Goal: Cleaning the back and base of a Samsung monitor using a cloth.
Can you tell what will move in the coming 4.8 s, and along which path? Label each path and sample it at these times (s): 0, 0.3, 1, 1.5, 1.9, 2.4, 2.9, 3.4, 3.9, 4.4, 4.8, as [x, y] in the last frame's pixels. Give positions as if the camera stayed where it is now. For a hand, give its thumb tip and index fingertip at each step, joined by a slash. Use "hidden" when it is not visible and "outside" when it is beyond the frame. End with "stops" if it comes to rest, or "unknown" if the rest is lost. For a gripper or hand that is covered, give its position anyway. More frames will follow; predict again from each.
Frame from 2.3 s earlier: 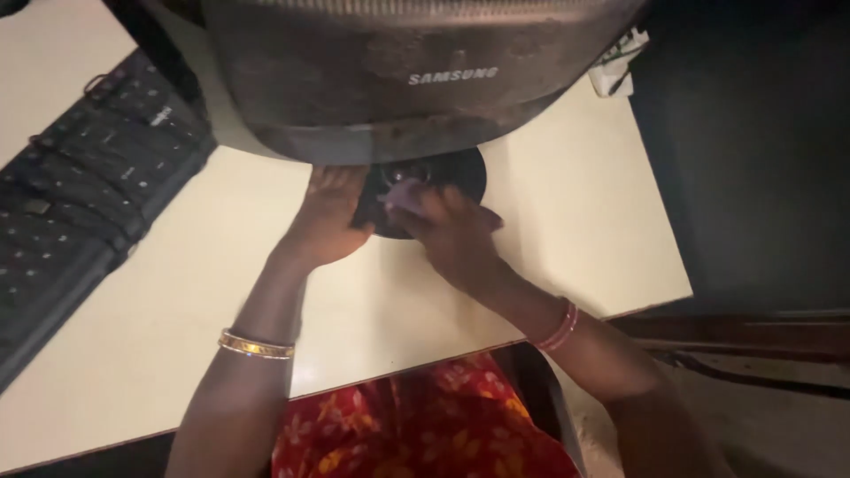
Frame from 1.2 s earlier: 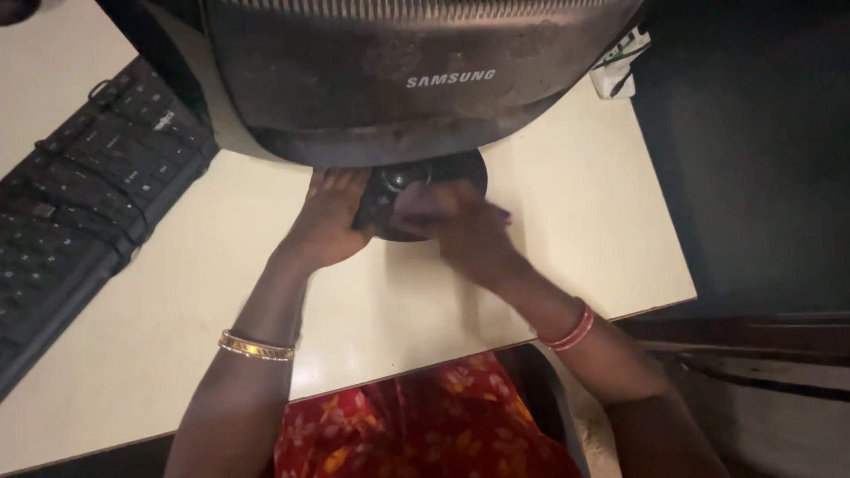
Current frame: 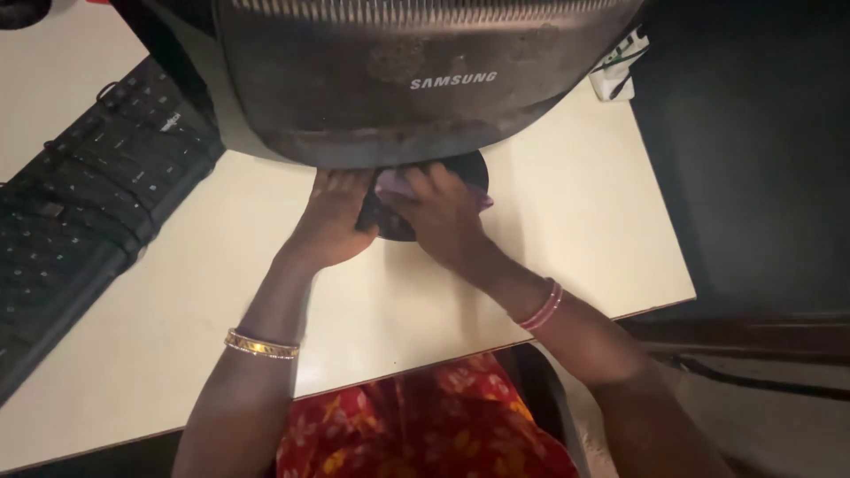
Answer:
purple cloth: [414, 187] [417, 187] [426, 208] [477, 211] [472, 223] [473, 213] [479, 201] [476, 199] [459, 211] [454, 198] [458, 208]
right hand: [415, 215]/[382, 196] [420, 218]/[383, 200] [414, 230]/[415, 204] [411, 217]/[389, 205] [415, 235]/[399, 226] [413, 231]/[392, 219] [414, 226]/[397, 213] [410, 222]/[393, 207] [397, 224]/[380, 209] [390, 216]/[378, 206] [398, 220]/[383, 208]

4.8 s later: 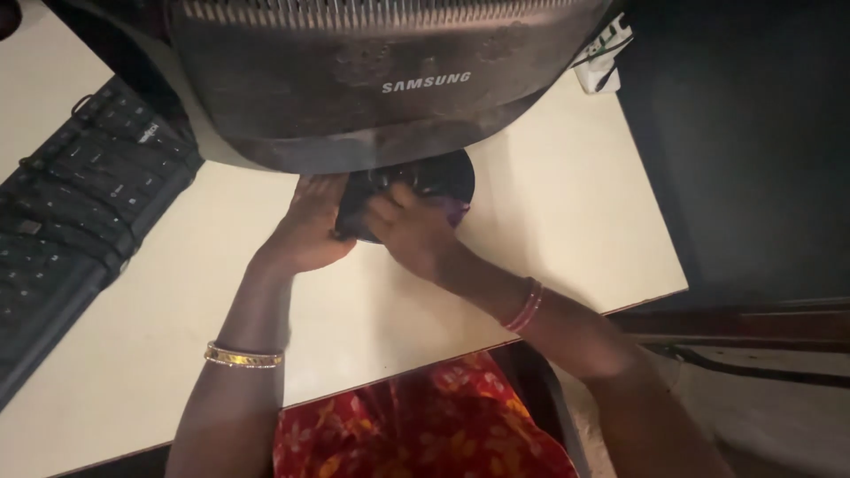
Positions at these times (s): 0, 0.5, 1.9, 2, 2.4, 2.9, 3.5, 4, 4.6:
purple cloth: [446, 210] [450, 204] [448, 201] [456, 206] [478, 204] [517, 203] [532, 186] [511, 182] [452, 201]
left hand: [353, 235]/[355, 161] [355, 239]/[355, 165] [358, 236]/[354, 166] [358, 235]/[355, 164] [359, 233]/[355, 162] [380, 234]/[364, 164] [380, 234]/[368, 168] [384, 234]/[371, 168] [391, 206]/[377, 154]
right hand: [386, 223]/[370, 212] [386, 219]/[373, 202] [386, 219]/[369, 204] [392, 221]/[374, 209] [427, 228]/[412, 221] [473, 213]/[452, 206] [474, 197]/[456, 183] [460, 200]/[443, 186] [448, 210]/[428, 192]

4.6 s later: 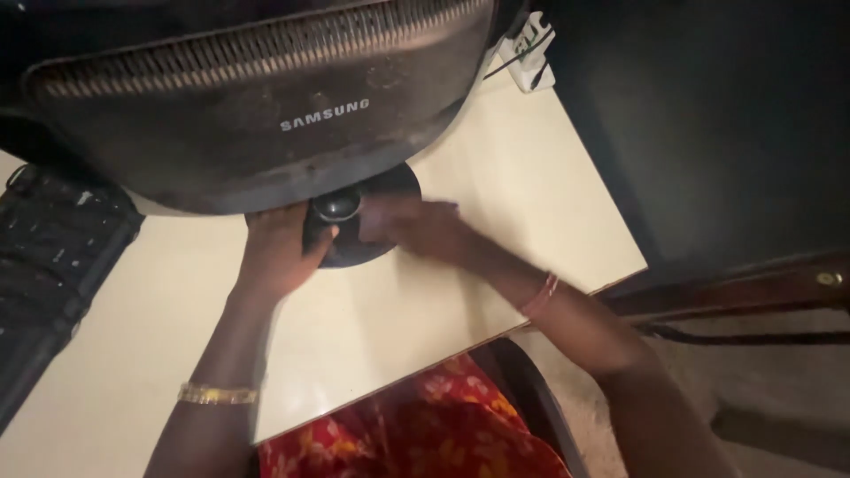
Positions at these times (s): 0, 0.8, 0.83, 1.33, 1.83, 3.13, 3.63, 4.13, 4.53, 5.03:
purple cloth: [392, 215] [332, 252] [337, 250] [300, 250] [368, 240] [357, 171] [447, 157] [442, 171] [442, 165] [432, 169]
left hand: [334, 230]/[312, 180] [312, 225]/[295, 197] [314, 222]/[299, 196] [304, 219]/[316, 205] [342, 249]/[344, 216] [213, 191]/[143, 128] [330, 249]/[320, 201] [325, 222]/[317, 202] [298, 189]/[311, 193] [279, 190]/[280, 183]
right hand: [391, 224]/[365, 211] [370, 225]/[362, 188] [370, 226]/[362, 190] [371, 227]/[359, 192] [369, 254]/[367, 208] [355, 196]/[321, 167] [413, 175]/[401, 139] [414, 179]/[406, 137] [426, 170]/[413, 127] [404, 176]/[392, 146]

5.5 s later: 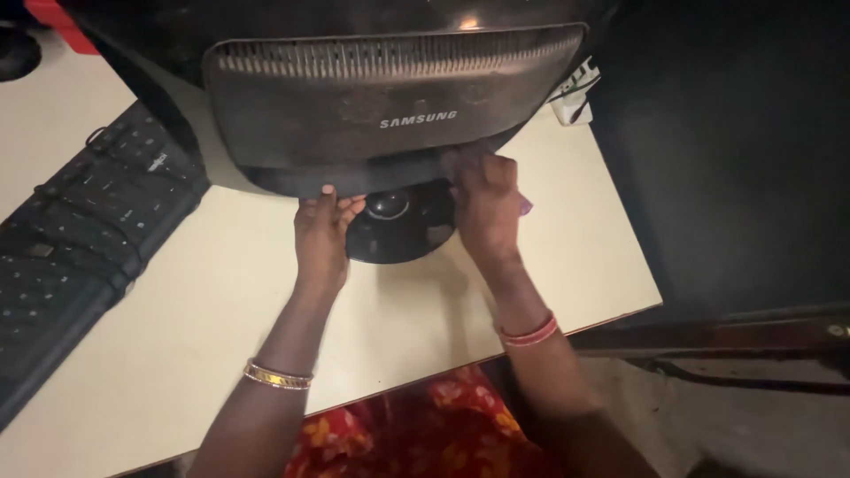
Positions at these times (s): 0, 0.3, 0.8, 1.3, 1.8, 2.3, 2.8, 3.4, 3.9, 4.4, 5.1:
purple cloth: [481, 179] [430, 186] [489, 179] [536, 157] [493, 176] [463, 177] [443, 182] [384, 184] [403, 176] [433, 180] [376, 182]
left hand: [327, 186]/[340, 182] [327, 187]/[336, 181] [330, 186]/[340, 181] [347, 186]/[348, 175] [347, 186]/[340, 167] [350, 187]/[344, 170] [347, 187]/[345, 175] [312, 197]/[326, 185] [276, 211]/[321, 217] [377, 220]/[386, 226] [269, 187]/[214, 154]
right hand: [444, 184]/[431, 159] [419, 199]/[398, 174] [458, 186]/[446, 155] [507, 172]/[502, 138] [467, 186]/[463, 143] [453, 179]/[455, 149] [429, 197]/[423, 164] [375, 205]/[354, 168] [394, 202]/[361, 172] [402, 209]/[379, 173] [361, 202]/[338, 173]

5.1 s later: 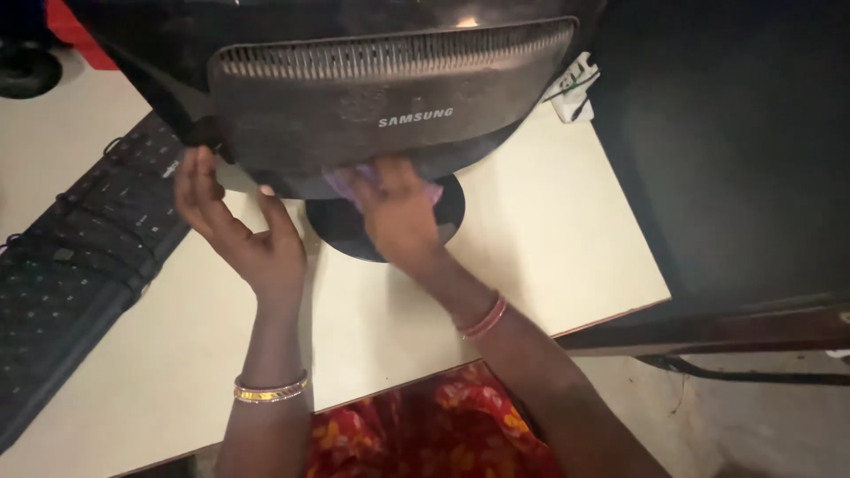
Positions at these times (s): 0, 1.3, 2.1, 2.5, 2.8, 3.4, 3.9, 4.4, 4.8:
purple cloth: [369, 183] [292, 200] [277, 200] [304, 195] [332, 193] [304, 191] [311, 185] [398, 194] [351, 199]
left hand: [262, 191]/[205, 158] [249, 202]/[243, 196] [218, 190]/[181, 160] [215, 197]/[181, 159] [213, 195]/[177, 155] [245, 197]/[203, 179] [251, 214]/[230, 171] [335, 160]/[354, 124] [395, 133]/[414, 104]
right hand: [355, 203]/[331, 175] [297, 222]/[261, 189] [294, 221]/[254, 189] [309, 220]/[272, 186] [323, 221]/[288, 181] [304, 217]/[271, 180] [307, 214]/[278, 196] [399, 197]/[408, 174] [354, 195]/[366, 154]

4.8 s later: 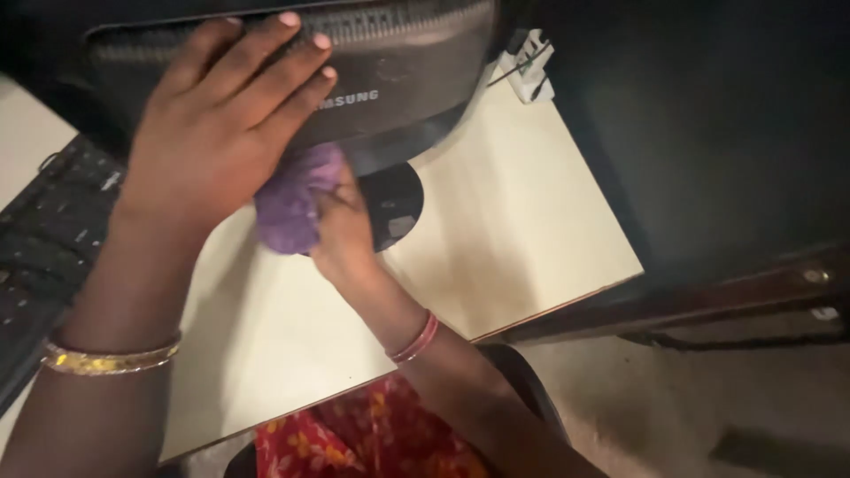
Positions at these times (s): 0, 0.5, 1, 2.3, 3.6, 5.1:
purple cloth: [297, 197] [308, 186] [314, 189] [343, 194] [436, 161] [303, 198]
left hand: [296, 112]/[314, 79] [304, 111]/[323, 79] [306, 108]/[324, 80] [302, 109]/[320, 82] [353, 212]/[345, 165] [294, 176]/[265, 161]
right hand: [300, 192]/[310, 149] [305, 178]/[321, 133] [309, 181]/[327, 141] [330, 212]/[304, 186] [426, 174]/[421, 134] [333, 212]/[324, 166]

